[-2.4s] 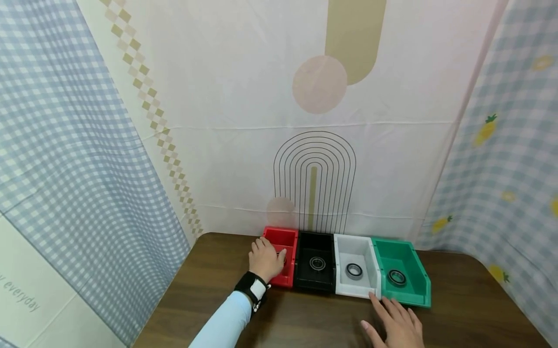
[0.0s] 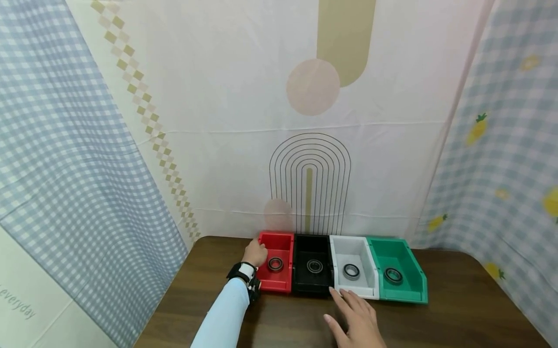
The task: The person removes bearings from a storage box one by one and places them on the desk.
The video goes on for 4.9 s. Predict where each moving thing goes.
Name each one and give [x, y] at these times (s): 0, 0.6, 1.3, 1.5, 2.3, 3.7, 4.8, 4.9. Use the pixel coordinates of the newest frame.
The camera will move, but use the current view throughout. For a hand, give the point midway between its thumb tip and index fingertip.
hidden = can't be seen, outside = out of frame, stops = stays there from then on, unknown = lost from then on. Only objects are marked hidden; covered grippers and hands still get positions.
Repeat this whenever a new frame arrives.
right hand: [328, 302] [304, 293] [288, 274] [287, 269] [275, 273] stops

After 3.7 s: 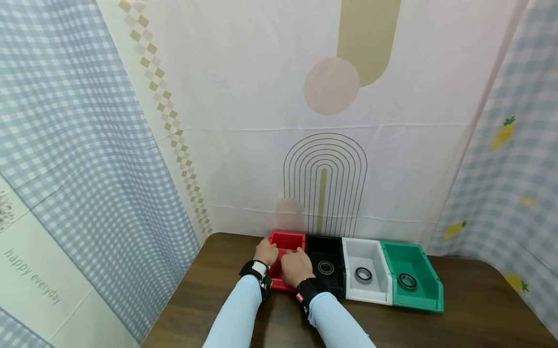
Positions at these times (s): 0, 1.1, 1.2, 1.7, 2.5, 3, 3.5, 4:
black and silver ball bearing: hidden hidden hidden hidden [288, 254] [284, 280] [276, 313] [265, 329]
right hand: [289, 271] [287, 273] [286, 273] [281, 268] [285, 255] [280, 283] [272, 316] [264, 336]

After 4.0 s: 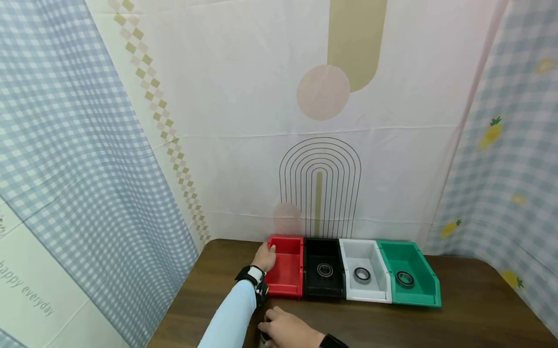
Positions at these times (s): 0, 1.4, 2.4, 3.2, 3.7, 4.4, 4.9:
left hand: [276, 245] [277, 245] [276, 249] [288, 266] [295, 271] [303, 265] [310, 253]
right hand: [264, 340] [261, 343] [276, 320] [349, 282] [356, 285] stops

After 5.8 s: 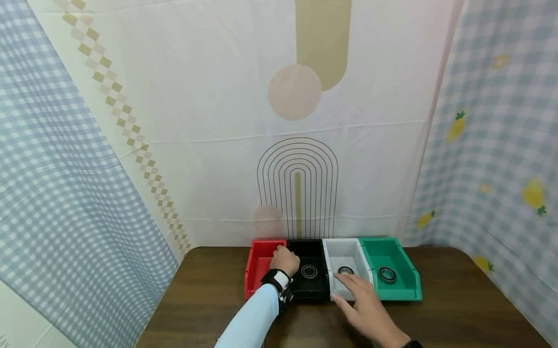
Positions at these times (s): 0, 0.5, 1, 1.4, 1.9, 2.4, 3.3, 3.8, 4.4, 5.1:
black and silver ball bearing: [309, 272] [309, 272] [309, 272] [309, 272] hidden hidden [304, 272] [303, 273] [304, 271] [313, 283]
right hand: [333, 283] [323, 283] [314, 274] [310, 271] [306, 277] [307, 275] [306, 275] [306, 275] [302, 272] [309, 281]

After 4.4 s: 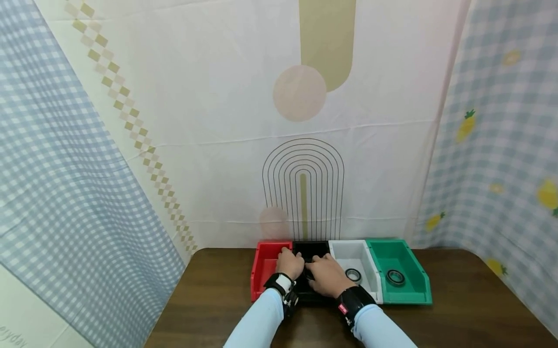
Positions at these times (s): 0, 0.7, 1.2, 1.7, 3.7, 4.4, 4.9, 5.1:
black and silver ball bearing: [310, 274] [319, 286] [322, 297] [320, 308] hidden [316, 339] stops
left hand: [294, 251] [294, 250] [295, 250] [295, 250] [297, 250] [303, 273] [308, 283] [312, 282]
right hand: [308, 274] [315, 284] [317, 296] [315, 308] unknown

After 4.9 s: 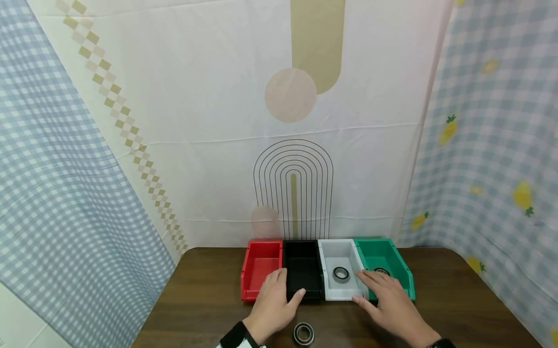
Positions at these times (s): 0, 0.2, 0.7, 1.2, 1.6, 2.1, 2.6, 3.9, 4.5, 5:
left hand: [298, 280] [301, 280] [314, 270] [329, 258] [325, 255] stops
right hand: [355, 283] [355, 283] [356, 283] [355, 284] [356, 285] [355, 286] [349, 286] [340, 275] stops

